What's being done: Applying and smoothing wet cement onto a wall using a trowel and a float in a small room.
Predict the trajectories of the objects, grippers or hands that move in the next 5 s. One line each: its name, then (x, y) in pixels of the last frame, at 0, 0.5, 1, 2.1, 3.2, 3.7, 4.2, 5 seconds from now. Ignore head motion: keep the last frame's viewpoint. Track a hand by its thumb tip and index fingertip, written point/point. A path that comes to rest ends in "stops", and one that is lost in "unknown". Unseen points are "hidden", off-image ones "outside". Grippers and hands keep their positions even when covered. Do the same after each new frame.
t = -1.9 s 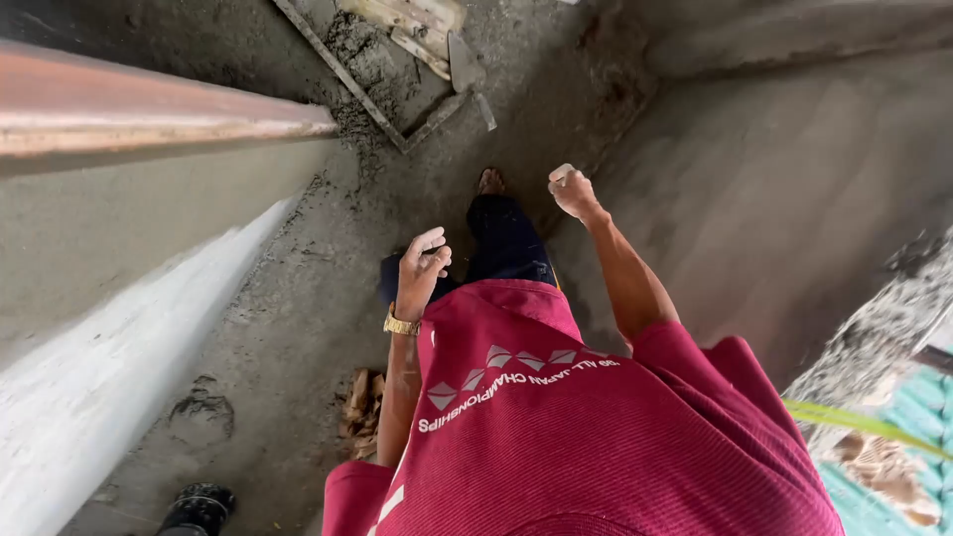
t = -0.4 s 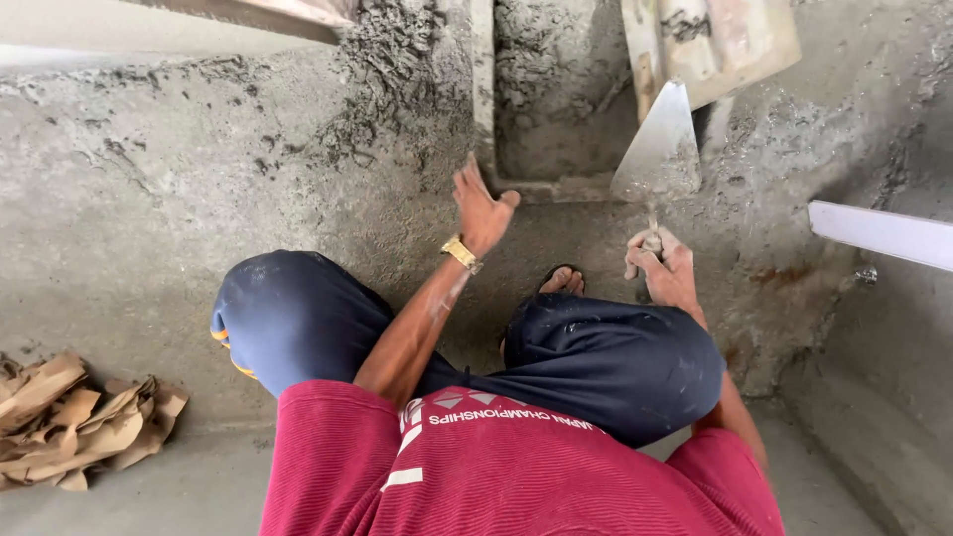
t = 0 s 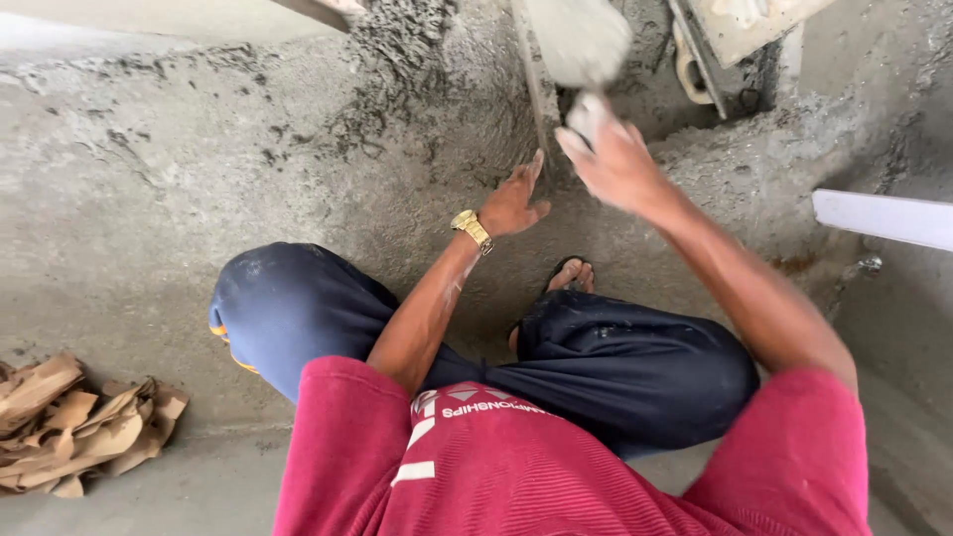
pointed metal trowel: (581, 48) (491, 36) hidden (418, 15) (402, 41) (374, 33) (327, 73) (214, 33)
narrow float with loop handle: (694, 63) (682, 48) stops
rectangular mortar tray: (643, 52) (600, 47) stops
left hand: (551, 205)/(539, 149) (424, 255)/(421, 210) (408, 273)/(407, 232) (366, 273)/(372, 233) (380, 269)/(388, 228) (388, 270)/(392, 231) (396, 281)/(403, 242) (350, 281)/(356, 247)
right hand: (562, 131)/(570, 109) (479, 77)/(479, 34) (477, 64)/(472, 33) (491, 67)/(483, 41) (496, 77)/(481, 53) (462, 72)/(445, 49) (430, 130)/(408, 95) (306, 71)/(285, 44)

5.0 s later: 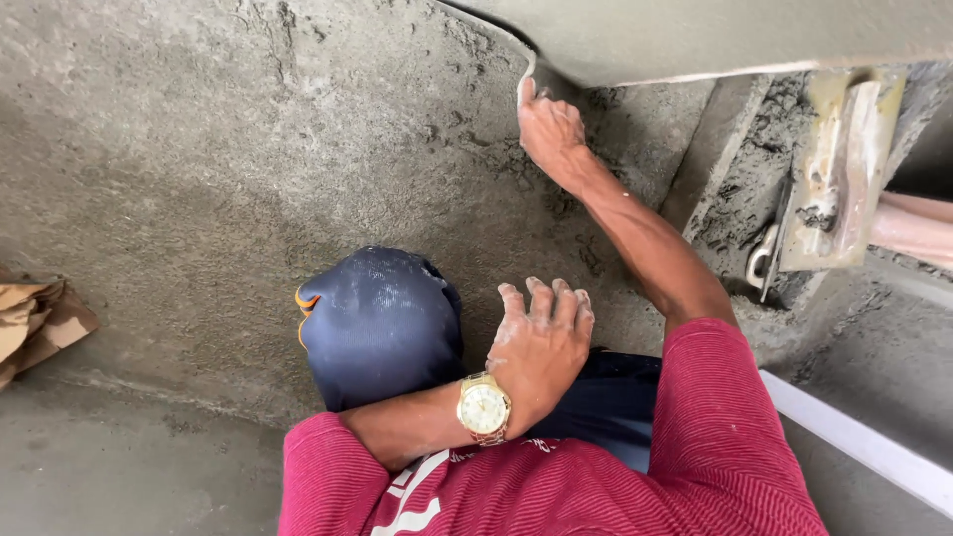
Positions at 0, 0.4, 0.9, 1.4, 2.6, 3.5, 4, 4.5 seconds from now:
pointed metal trowel: (502, 33) (509, 107) (546, 54) (538, 88) (326, 116) (461, 165) (536, 164) (553, 84)
left hand: (573, 325)/(578, 295) (557, 327)/(569, 289) (570, 330)/(580, 298) (566, 327)/(580, 294) (484, 338)/(495, 286) (491, 307)/(509, 250) (544, 328)/(575, 280) (547, 346)/(580, 296)
right hand: (535, 106)/(530, 74) (535, 193)/(538, 156) (573, 136)/(574, 106) (573, 161)/(568, 134) (384, 143)/(378, 152) (458, 209)/(453, 223) (551, 229)/(572, 213) (557, 157)/(576, 138)

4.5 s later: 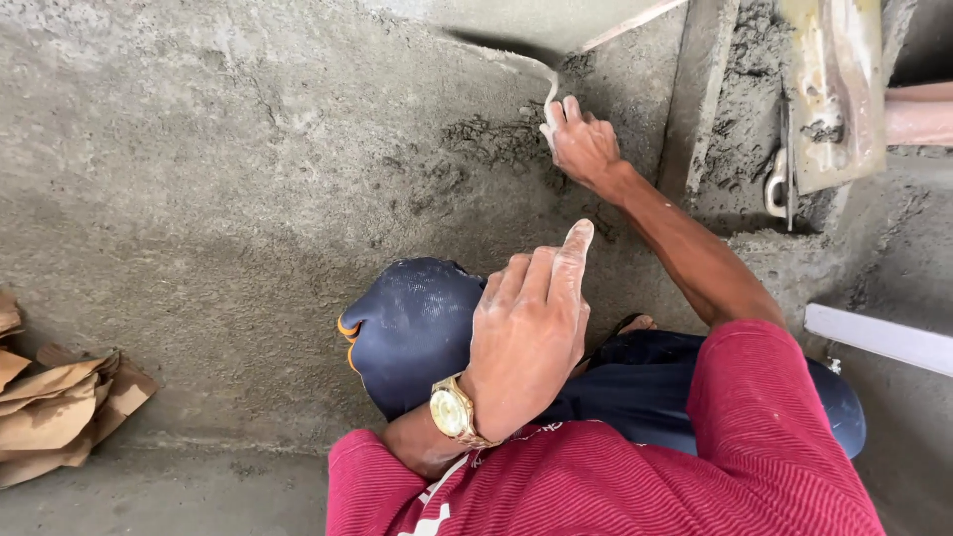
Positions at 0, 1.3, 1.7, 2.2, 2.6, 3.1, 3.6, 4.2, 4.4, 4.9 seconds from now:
pointed metal trowel: (521, 63) (578, 128) (569, 116) (562, 129) (572, 142) (581, 135) (558, 114) (496, 104) (486, 70) (522, 24)
left hand: (563, 287)/(581, 227) (592, 281)/(601, 247) (617, 296)/(625, 265) (611, 293)/(623, 257) (607, 295)/(624, 254) (605, 285)/(618, 246) (627, 317)/(626, 287) (619, 330)/(635, 297) (594, 318)/(609, 278) (547, 302)/(579, 255)
right hand: (542, 131)/(556, 108) (633, 186)/(643, 168) (646, 175)/(629, 144) (631, 191)/(629, 163) (626, 195)/(630, 175) (656, 182)/(647, 158) (630, 175)/(625, 146) (551, 173)/(555, 155) (545, 147)/(541, 112) (536, 108)/(550, 81)

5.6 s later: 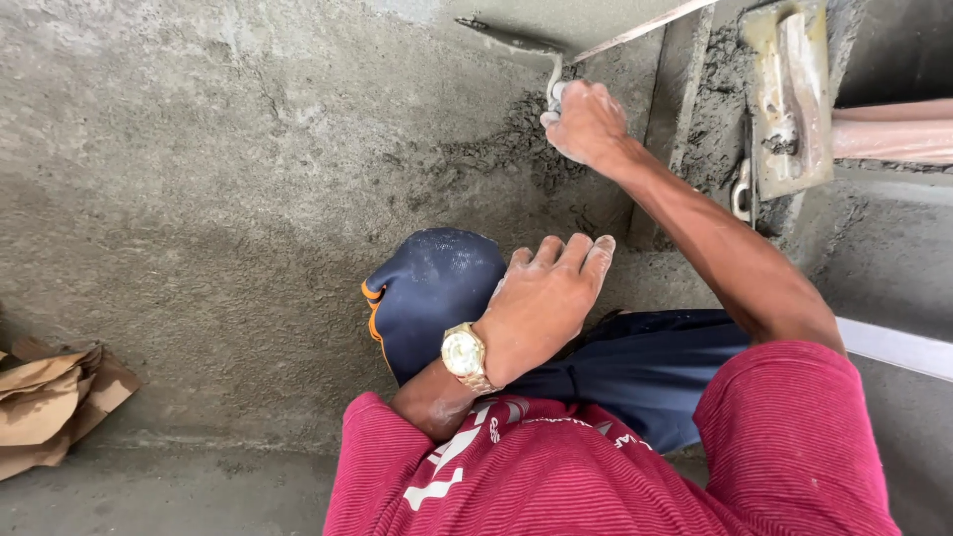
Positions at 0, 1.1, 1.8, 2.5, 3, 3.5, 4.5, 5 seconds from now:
pointed metal trowel: (524, 42) (539, 38) (561, 226) stops
narrow float with loop handle: (744, 185) (744, 185) (744, 185) (740, 154) (761, 166) (731, 164) (701, 200) (744, 286)
left hand: (569, 285)/(604, 236) (571, 278)/(600, 236) (574, 291)/(603, 249) (656, 275)/(661, 244) (629, 264)/(630, 233) (655, 267)/(665, 237) (627, 254)/(636, 230) (584, 286)/(599, 238)
right hand: (552, 120)/(564, 123) (556, 110)/(571, 105) (635, 209)/(637, 212) (718, 188)/(737, 169) (744, 182)/(762, 177) (711, 197)/(731, 176) (698, 227)/(711, 221) (758, 314)/(775, 294)

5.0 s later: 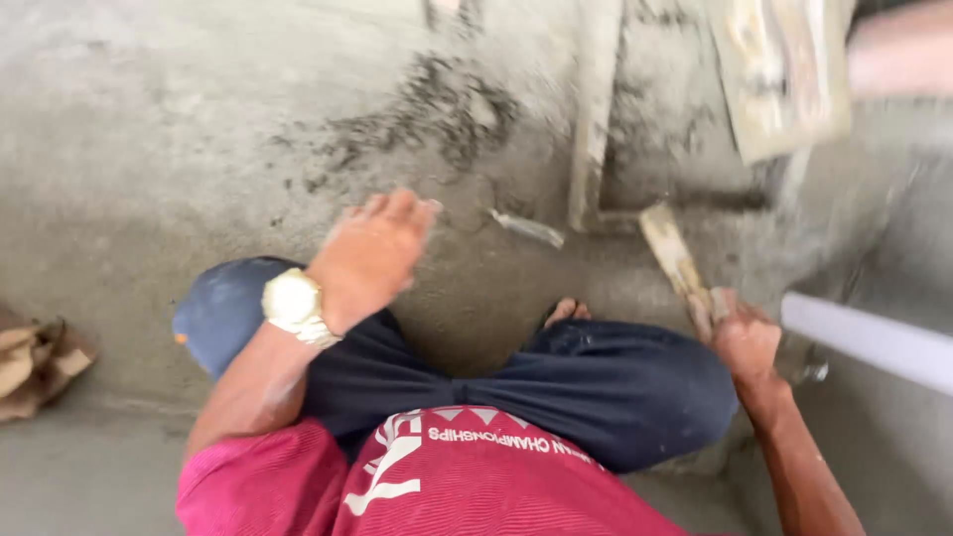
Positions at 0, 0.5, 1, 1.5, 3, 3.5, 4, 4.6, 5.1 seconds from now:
narrow float with loop handle: (685, 275) (361, 58) outside outside hidden outside outside (335, 122) (704, 155)
left hand: (403, 278)/(418, 223) (305, 342)/(321, 303) (157, 363)/(114, 336) (60, 329)/(15, 307) (103, 274)/(115, 253) (90, 302)/(96, 278) (96, 282)/(100, 260) (58, 269)/(74, 245) (38, 327)/(60, 290)
right hand: (697, 311)/(721, 287) (422, 107)/(344, 86) outside outside unknown

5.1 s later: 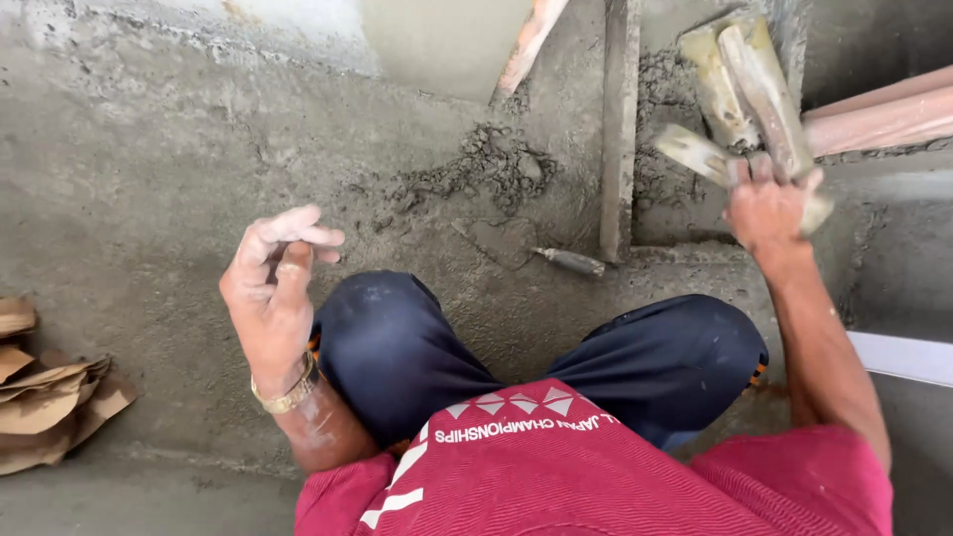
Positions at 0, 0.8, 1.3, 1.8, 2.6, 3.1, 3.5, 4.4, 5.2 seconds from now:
pointed metal trowel: (517, 246) (517, 246) (517, 246) (517, 246) (517, 246) (517, 246) (517, 246) (517, 246) (680, 240)
narrow float with loop handle: (739, 176) (649, 206) (677, 199) (711, 190) (484, 51) (649, 201) (623, 177) (608, 178) (659, 123)
left hand: (298, 238)/(312, 214) (607, 225)/(617, 217) (606, 250)/(610, 238) (612, 248)/(615, 236) (524, 118)/(505, 120) (645, 235)/(625, 234) (625, 202)/(608, 199) (606, 173)/(601, 181) (642, 119)/(669, 111)
right hand: (727, 209)/(739, 170) (656, 226)/(665, 222) unknown

